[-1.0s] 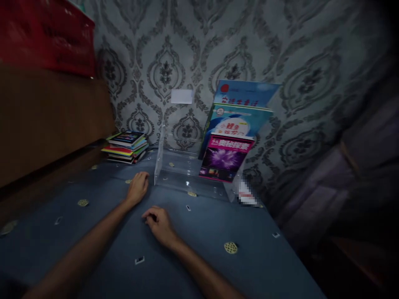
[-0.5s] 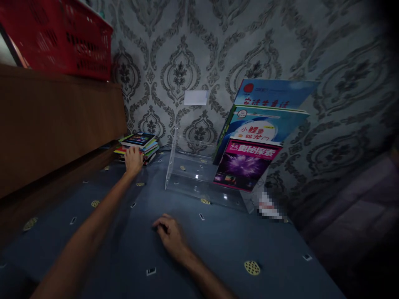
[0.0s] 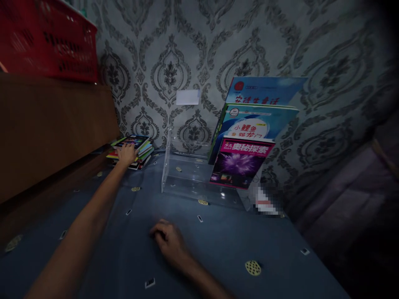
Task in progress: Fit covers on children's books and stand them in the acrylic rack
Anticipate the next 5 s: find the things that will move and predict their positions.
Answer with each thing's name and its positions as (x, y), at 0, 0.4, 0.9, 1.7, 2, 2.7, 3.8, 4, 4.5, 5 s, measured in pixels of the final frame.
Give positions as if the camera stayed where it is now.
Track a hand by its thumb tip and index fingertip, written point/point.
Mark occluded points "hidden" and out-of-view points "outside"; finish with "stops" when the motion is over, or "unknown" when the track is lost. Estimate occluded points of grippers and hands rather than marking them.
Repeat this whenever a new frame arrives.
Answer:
children's book with blue Earth front and black back: (132, 142) (131, 143) (129, 147) (129, 162) (130, 164) (131, 177) (135, 199) (138, 208) (141, 207) (171, 243)
left hand: (137, 150)/(136, 147) (135, 150)/(135, 152) (135, 157)/(133, 158) (138, 176)/(136, 177) (135, 180)/(136, 179) (142, 188)/(145, 180) (153, 208)/(154, 207) (162, 211)/(155, 214) (136, 190)/(131, 188) (155, 216)/(144, 219)
right hand: (157, 235)/(146, 238) (157, 235)/(146, 237) (157, 234)/(146, 237) (157, 234)/(146, 237) (157, 234)/(146, 238) (156, 235)/(146, 239) (166, 218)/(159, 214) (170, 213)/(166, 207) (168, 217)/(163, 212) (193, 221)/(186, 219)

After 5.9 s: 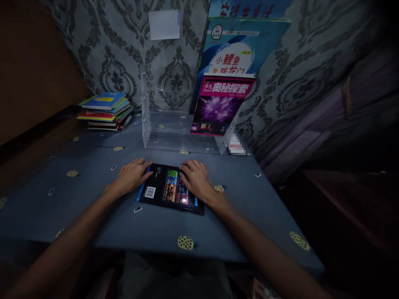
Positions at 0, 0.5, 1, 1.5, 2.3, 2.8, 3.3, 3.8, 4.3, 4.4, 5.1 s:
children's book with blue Earth front and black back: (171, 188) (170, 186) (170, 186) (171, 195) (169, 203) (168, 203) (171, 202) (171, 200) (167, 180) stops
left hand: (150, 171)/(152, 165) (150, 171)/(152, 164) (152, 182)/(152, 164) (142, 187)/(145, 169) (164, 177)/(165, 168) (163, 179)/(165, 169) (177, 190)/(182, 184) (195, 225)/(194, 194) (178, 200)/(190, 191) (183, 199)/(192, 190) (187, 191)/(190, 183)
right hand: (179, 172)/(176, 170) (164, 185)/(161, 173) (194, 178)/(188, 176) (193, 180)/(194, 185) (176, 186)/(173, 187) (178, 182)/(171, 178) (194, 170)/(191, 179) (194, 170)/(191, 177) (195, 172)/(193, 177) (196, 171)/(193, 177) (203, 166)/(201, 174)

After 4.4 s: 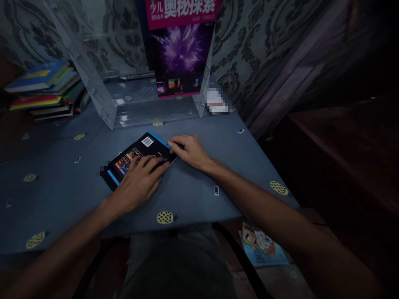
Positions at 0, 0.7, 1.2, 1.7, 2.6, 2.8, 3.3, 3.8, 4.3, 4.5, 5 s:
left hand: (158, 176)/(168, 165) (162, 167)/(165, 157) (160, 165)/(166, 152) (167, 161)/(162, 157) (166, 159)/(164, 155) (166, 159)/(164, 157) (168, 160)/(162, 160) stops
right hand: (168, 143)/(167, 151) (176, 136)/(176, 145) (176, 141)/(176, 146) (174, 142)/(173, 146) (175, 146)/(174, 147) (176, 153)/(174, 147) (176, 155)/(174, 149) (176, 155)/(174, 149) (177, 153)/(175, 151) stops

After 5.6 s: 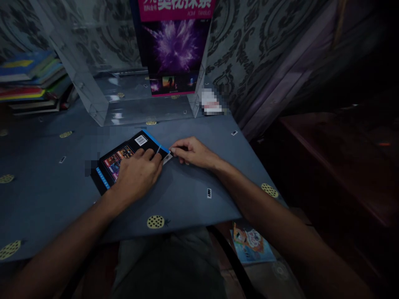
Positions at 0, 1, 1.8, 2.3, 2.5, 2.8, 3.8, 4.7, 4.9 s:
children's book with blue Earth front and black back: (130, 162) (130, 161) (130, 162) (130, 163) (131, 161) (132, 164) (128, 161) (127, 155) (126, 157)
left hand: (161, 160)/(156, 163) (161, 161)/(156, 163) (160, 161)/(156, 163) (161, 163)/(156, 164) (161, 163)/(157, 163) (159, 164)/(159, 161) (134, 195)/(137, 173) (124, 185)/(136, 179) (127, 185)/(139, 179)
right hand: (170, 151)/(169, 156) (170, 159)/(169, 154) (172, 156)/(168, 153) (173, 157)/(168, 158) (176, 162)/(173, 159) (173, 166)/(168, 157) (155, 142)/(155, 131) (158, 144)/(156, 134) (155, 159)/(150, 158)

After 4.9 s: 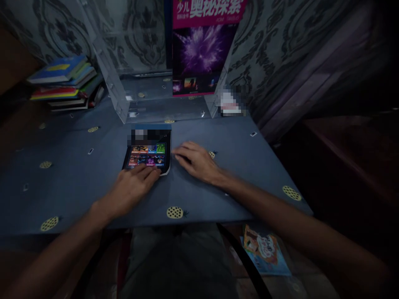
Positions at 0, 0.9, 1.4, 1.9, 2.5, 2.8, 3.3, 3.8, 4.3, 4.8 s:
left hand: (149, 178)/(159, 173) (151, 177)/(162, 174) (150, 178)/(162, 174) (151, 178)/(162, 175) (153, 180)/(162, 175) (153, 183)/(166, 174) (159, 190)/(170, 179) (156, 188)/(172, 178) (139, 160)/(148, 154) (133, 150)/(135, 140)
right hand: (175, 155)/(170, 154) (178, 177)/(170, 175) (177, 178)/(170, 176) (177, 180)/(169, 177) (175, 186)/(169, 182) (176, 185)/(169, 183) (164, 171)/(156, 157) (158, 145)/(159, 130) (159, 160)/(163, 138) (161, 187)/(161, 147)

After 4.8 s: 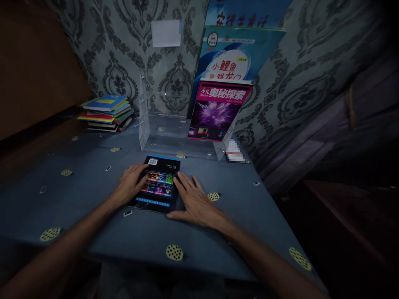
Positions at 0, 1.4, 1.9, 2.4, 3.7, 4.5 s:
children's book with blue Earth front and black back: (156, 182) (165, 170) (166, 190) stops
left hand: (146, 174)/(149, 166) (148, 165)/(149, 159) (146, 186)/(157, 186) (155, 178)/(160, 168) (171, 176)/(180, 171) (170, 175)/(177, 170)
right hand: (165, 217)/(171, 177) (190, 177)/(186, 173) (188, 187)/(178, 184) (166, 185)/(159, 179) (169, 194)/(174, 169) (140, 262)/(135, 221)

